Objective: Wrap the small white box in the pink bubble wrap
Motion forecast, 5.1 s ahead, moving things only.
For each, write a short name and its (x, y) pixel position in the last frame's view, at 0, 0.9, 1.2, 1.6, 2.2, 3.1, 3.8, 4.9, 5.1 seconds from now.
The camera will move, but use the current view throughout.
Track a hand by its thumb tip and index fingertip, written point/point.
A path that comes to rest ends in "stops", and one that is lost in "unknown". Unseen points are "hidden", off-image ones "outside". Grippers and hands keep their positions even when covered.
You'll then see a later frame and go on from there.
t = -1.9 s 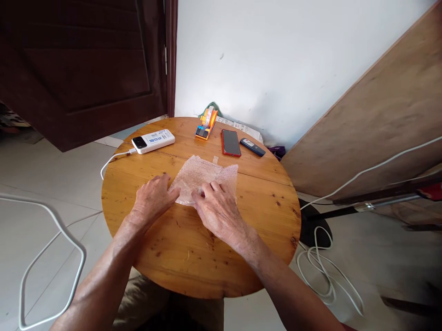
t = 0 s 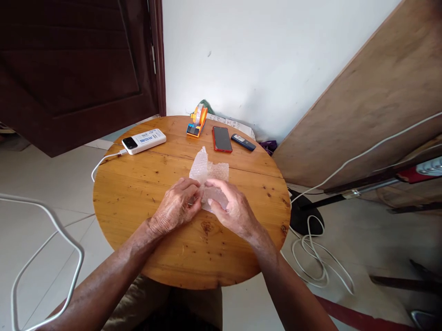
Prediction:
left hand: (197, 196)/(198, 200) (200, 199)/(199, 203) (207, 206)/(206, 206) (203, 205)/(205, 204) (203, 204)/(206, 204) (201, 210)/(210, 201) (200, 214)/(211, 213) (199, 198)/(201, 191) (200, 198)/(203, 188)
right hand: (215, 198)/(207, 182) (215, 197)/(222, 178) (214, 193)/(220, 174) (217, 196)/(225, 179) (215, 199)/(218, 182) (211, 195)/(215, 178) (212, 193)/(207, 179) (227, 188)/(214, 176) (219, 182)/(204, 180)

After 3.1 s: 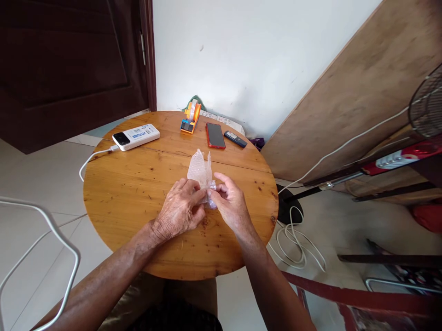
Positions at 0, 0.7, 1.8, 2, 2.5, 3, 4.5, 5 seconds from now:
left hand: (199, 205)/(208, 196) (198, 209)/(209, 207) (197, 193)/(198, 187) (197, 194)/(200, 184) (199, 195)/(201, 184) (201, 196)/(210, 186) (198, 194)/(207, 187) (194, 192)/(191, 181)
right hand: (209, 190)/(211, 174) (209, 189)/(204, 175) (223, 183)/(211, 172) (216, 178)/(200, 176) (208, 170)/(200, 168) (204, 169)/(205, 156) (204, 156)/(208, 158) (208, 173)/(209, 179)

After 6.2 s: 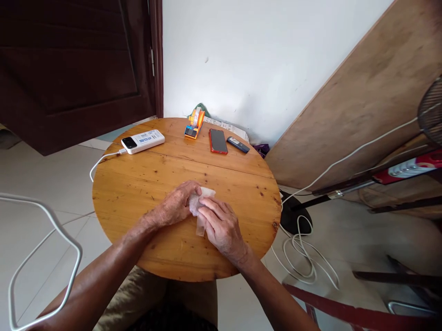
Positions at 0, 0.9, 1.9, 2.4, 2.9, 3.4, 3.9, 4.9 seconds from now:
pink bubble wrap sheet: (200, 204) (197, 187) (197, 188) (195, 188) stops
left hand: (196, 206)/(200, 196) (198, 190)/(201, 178) (199, 181)/(198, 178) (195, 177)/(196, 181) (194, 177)/(194, 179) (196, 179)/(194, 179) (195, 180)/(192, 174) (178, 171)/(178, 168)
right hand: (206, 213)/(196, 212) (200, 187)/(198, 177) (200, 176)/(193, 178) (200, 179)/(190, 179) (200, 187)/(193, 186) (202, 190)/(193, 191) (205, 183)/(198, 181) (217, 174)/(211, 170)

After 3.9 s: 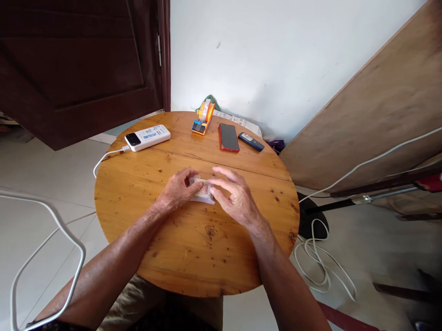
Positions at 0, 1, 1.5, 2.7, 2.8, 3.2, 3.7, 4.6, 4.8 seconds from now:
left hand: (201, 183)/(199, 175) (183, 172)/(183, 169) (176, 168)/(175, 165) (192, 179)/(193, 169) (191, 178)/(192, 168) (192, 179)/(193, 174) (195, 182)/(195, 176) (206, 189)/(196, 167) (209, 197)/(201, 168)
right hand: (213, 186)/(204, 184) (226, 177)/(220, 172) (227, 181)/(220, 172) (207, 198)/(203, 170) (207, 197)/(204, 169) (210, 196)/(209, 180) (213, 186)/(211, 190) (217, 178)/(214, 183) (226, 173)/(222, 175)

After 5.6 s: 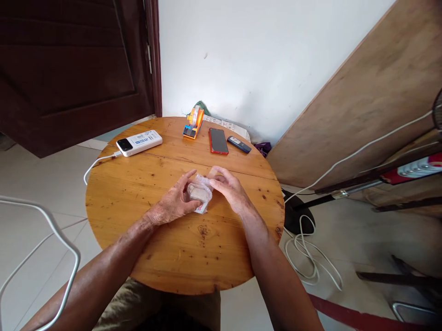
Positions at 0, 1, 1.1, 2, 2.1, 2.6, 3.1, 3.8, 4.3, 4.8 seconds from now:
pink bubble wrap sheet: (200, 193) (192, 201) (193, 202) (197, 190) (196, 188) (194, 185) (190, 187) (192, 193) (192, 199) (190, 198)
small white box with red logo: (199, 194) hidden hidden (192, 207) (194, 207) (195, 196) (195, 196) (195, 196) (195, 196) (211, 182)
left hand: (203, 203)/(196, 170) (202, 188)/(198, 185) (205, 190)/(200, 187) (190, 183)/(182, 179) (184, 184)/(179, 178) (170, 176)/(165, 162) (183, 184)/(184, 180) (187, 214)/(186, 222) (187, 207)/(194, 174) (198, 213)/(198, 175)
right hand: (209, 180)/(210, 168) (199, 186)/(203, 187) (193, 190)/(197, 185) (219, 170)/(217, 177) (222, 168)/(221, 176) (227, 168)/(227, 170) (206, 187)/(202, 184) (221, 191)/(209, 174) (211, 192)/(201, 187) (211, 190)/(211, 177)

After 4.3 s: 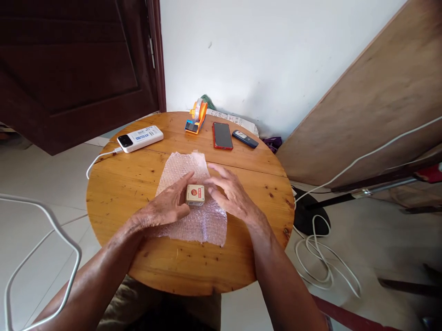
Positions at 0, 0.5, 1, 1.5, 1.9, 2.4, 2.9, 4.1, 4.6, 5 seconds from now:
small white box with red logo: (195, 194) (212, 179) (247, 182) stops
left hand: (186, 205)/(195, 171) (198, 212)/(199, 172) (198, 222)/(205, 195) unknown
right hand: (212, 189)/(202, 184) (212, 188)/(212, 174) (246, 183)/(252, 167) (179, 180)/(185, 181) (208, 182)/(209, 174) stops

